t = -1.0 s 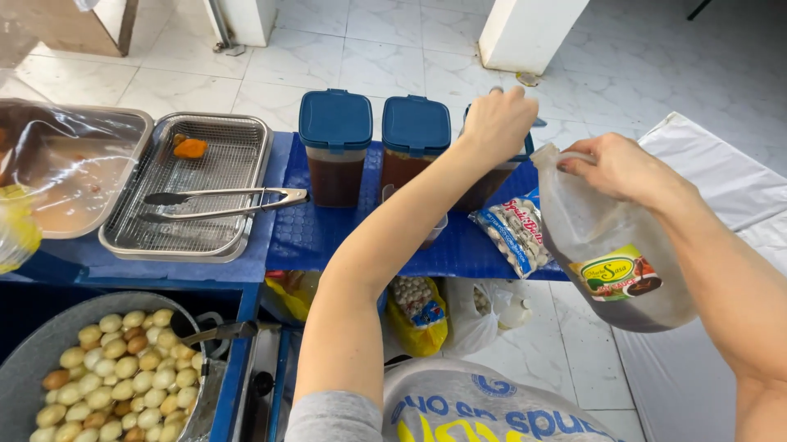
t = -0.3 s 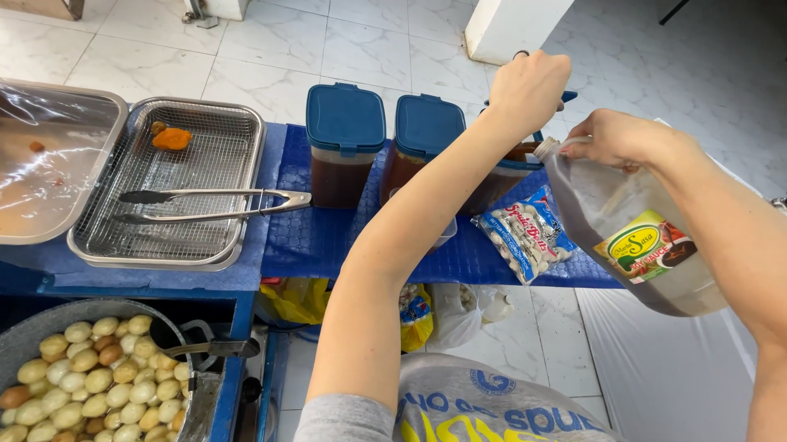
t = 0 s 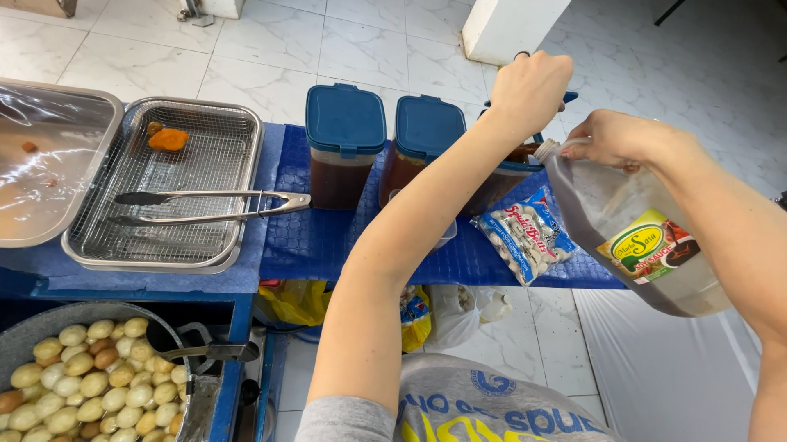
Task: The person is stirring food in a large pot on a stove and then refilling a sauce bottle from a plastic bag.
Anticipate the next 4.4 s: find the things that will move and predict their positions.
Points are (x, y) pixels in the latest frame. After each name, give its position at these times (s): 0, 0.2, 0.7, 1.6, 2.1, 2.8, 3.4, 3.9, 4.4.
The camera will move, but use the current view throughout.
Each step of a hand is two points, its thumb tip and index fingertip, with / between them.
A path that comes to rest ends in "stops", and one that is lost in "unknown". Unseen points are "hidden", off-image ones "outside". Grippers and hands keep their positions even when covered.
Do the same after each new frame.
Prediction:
translucent plastic sauce jug: (639, 227) (639, 228) (628, 234) (582, 320) (510, 389) outside outside (310, 397) hidden
blue container lid: (562, 98) (562, 98) (562, 99) (522, 148) hidden hidden hidden hidden hidden
white jug cap: hidden hidden hidden hidden (475, 331) outside outside (313, 382) hidden
left hand: (540, 97)/(548, 91) (537, 98)/(549, 92) (532, 100)/(547, 94) (532, 195)/(557, 187) (499, 339)/(474, 316) outside outside outside outside
right hand: (564, 154)/(566, 159) (564, 156)/(567, 162) (568, 155)/(568, 157) (604, 280)/(584, 249) (493, 353)/(476, 324) outside outside (326, 391)/(305, 381) (279, 378)/(267, 369)

